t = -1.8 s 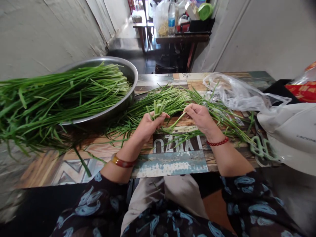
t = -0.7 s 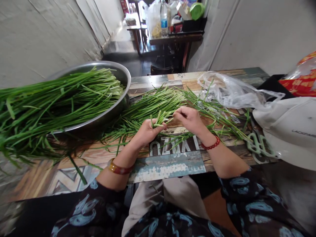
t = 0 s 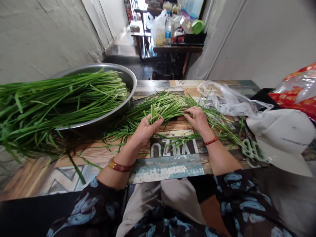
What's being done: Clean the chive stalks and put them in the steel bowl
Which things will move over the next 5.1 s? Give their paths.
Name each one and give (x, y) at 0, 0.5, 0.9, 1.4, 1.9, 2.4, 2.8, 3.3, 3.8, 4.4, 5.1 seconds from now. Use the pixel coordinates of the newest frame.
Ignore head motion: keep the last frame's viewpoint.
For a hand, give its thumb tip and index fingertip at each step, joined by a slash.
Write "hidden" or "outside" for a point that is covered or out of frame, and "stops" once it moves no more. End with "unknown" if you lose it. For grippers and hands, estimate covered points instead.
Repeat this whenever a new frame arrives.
bunch of green chives: (153, 118) (151, 117) (153, 118) (156, 120) (152, 118) (158, 120) (160, 120) (161, 121) (164, 122) (167, 125) (166, 128)
left hand: (164, 120)/(162, 121) (162, 117)/(162, 121) (164, 118)/(167, 119) (167, 122)/(166, 126) (164, 117)/(163, 123) (169, 123)/(168, 126) (169, 122)/(162, 127) (171, 126)/(165, 130) (172, 126)/(169, 129) (173, 131)/(171, 134) (169, 131)/(170, 135)
right hand: (185, 115)/(184, 114) (189, 109)/(188, 112) (186, 111)/(183, 116) (180, 115)/(179, 121) (164, 157)/(160, 158) (176, 116)/(175, 116) (179, 110)/(178, 114) (179, 117)/(172, 106) (176, 117)/(174, 117) (175, 119)/(176, 117) (177, 126)/(177, 124)

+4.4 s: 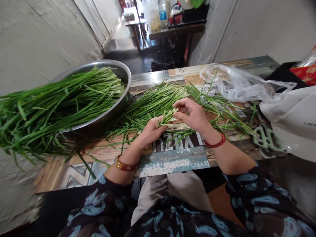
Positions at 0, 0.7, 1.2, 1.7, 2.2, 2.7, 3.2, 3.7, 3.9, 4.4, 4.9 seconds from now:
bunch of green chives: (165, 119) (164, 122) (165, 122) (166, 123) (170, 123) (163, 126) (160, 119) (164, 123) (163, 124) (129, 107) (77, 114)
left hand: (172, 125)/(171, 128) (169, 125)/(170, 129) (167, 126)/(169, 130) (166, 128)/(170, 129) (167, 128)/(170, 130) (167, 128)/(171, 130) (170, 122)/(164, 129) (170, 129)/(169, 130) (169, 130)/(171, 127) (141, 102)/(145, 108) (28, 54)/(67, 74)
right hand: (173, 112)/(174, 109) (174, 120)/(175, 117) (179, 110)/(178, 115) (171, 119)/(170, 114) (189, 100)/(186, 110) (163, 124)/(163, 124) (183, 107)/(167, 98) (169, 134)/(159, 104) (163, 143)/(152, 111) (159, 128)/(158, 106) (148, 123)/(150, 120)

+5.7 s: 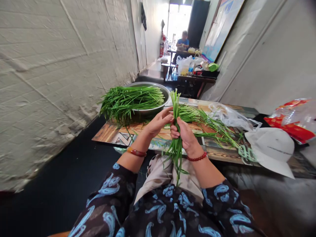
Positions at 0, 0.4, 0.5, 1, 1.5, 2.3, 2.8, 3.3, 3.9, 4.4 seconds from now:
bunch of green chives: (176, 128) (174, 137) (170, 130) (156, 121) (164, 119) (174, 125) (176, 126) (177, 127) (168, 123) (171, 123)
left hand: (173, 117)/(178, 110) (177, 121)/(178, 121) (172, 111)/(169, 114) (151, 99)/(150, 104) (160, 101)/(160, 105) (171, 108)/(171, 109) (174, 109)/(173, 111) (174, 111)/(174, 112) (160, 106)/(161, 108) (163, 106)/(164, 107)
right hand: (176, 116)/(172, 123) (172, 126)/(169, 133) (169, 137)/(167, 139) (195, 161)/(197, 169) (195, 139)/(191, 140) (178, 133)/(178, 130) (181, 134)/(179, 132) (185, 134)/(179, 132) (205, 131)/(201, 124) (183, 134)/(172, 135)

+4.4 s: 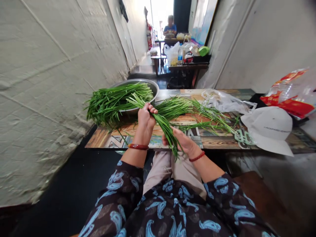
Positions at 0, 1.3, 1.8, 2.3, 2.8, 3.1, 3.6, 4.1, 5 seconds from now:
bunch of green chives: (159, 120) (121, 99) hidden hidden hidden hidden hidden hidden hidden
stripped chive leaf scraps: (192, 126) (192, 126) (192, 126) (192, 126) (192, 126) (198, 123) (203, 115) (204, 107) hidden
left hand: (149, 103)/(149, 104) (144, 98)/(143, 92) (177, 108)/(169, 100) (177, 114)/(180, 108) (173, 119)/(174, 107) (171, 115)/(176, 109) (169, 112)/(173, 107) (168, 116)/(169, 107) (174, 118)/(177, 119)
right hand: (171, 129)/(162, 132) (188, 132)/(186, 134) (187, 131)/(186, 134) (187, 136)/(186, 136) (185, 134)/(183, 133) (181, 138)/(178, 130) (201, 109)/(198, 109) (198, 99)/(196, 99) (200, 97)/(199, 97)

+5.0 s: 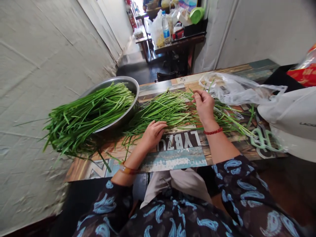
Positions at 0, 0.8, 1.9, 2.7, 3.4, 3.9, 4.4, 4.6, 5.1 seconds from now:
loose pile of chive stalks: (159, 113) (151, 112) stops
small handful of chive stalks: hidden (169, 118) (165, 120) (167, 122) (166, 122) (162, 119) (154, 114) stops
left hand: (164, 129)/(168, 127) (158, 115)/(161, 116) (167, 121)/(167, 126) (167, 123)/(169, 125) (166, 123)/(166, 126) (163, 120)/(165, 122) (158, 115)/(162, 118) stops
right hand: (195, 93)/(193, 92) (184, 118)/(182, 119) (171, 115)/(171, 109) (185, 105)/(183, 105) (183, 103)/(183, 107) (194, 100)/(192, 100) (202, 102)/(193, 104) (188, 107)/(186, 111) (183, 108)/(182, 109)

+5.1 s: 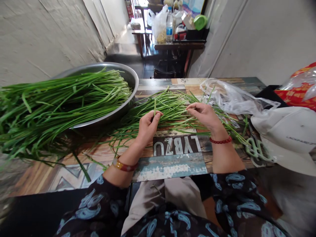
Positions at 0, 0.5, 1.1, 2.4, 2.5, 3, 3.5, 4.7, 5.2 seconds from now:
small handful of chive stalks: (155, 112) (162, 121) (161, 120) (164, 120) (164, 120) (163, 121) (166, 121) (162, 121) (163, 122)
left hand: (160, 114)/(163, 116) (169, 122)/(169, 123) (167, 121)/(165, 126) (166, 122)/(164, 127) (166, 122)/(164, 127) (166, 121)/(163, 127) (168, 123)/(165, 128) stops
right hand: (188, 110)/(186, 111) (179, 112)/(177, 117) (178, 117)/(177, 111) (175, 116)/(176, 117) (175, 115)/(175, 115) (203, 98)/(202, 95) (177, 114)/(178, 119) (189, 102)/(186, 110) (175, 117)/(176, 119)

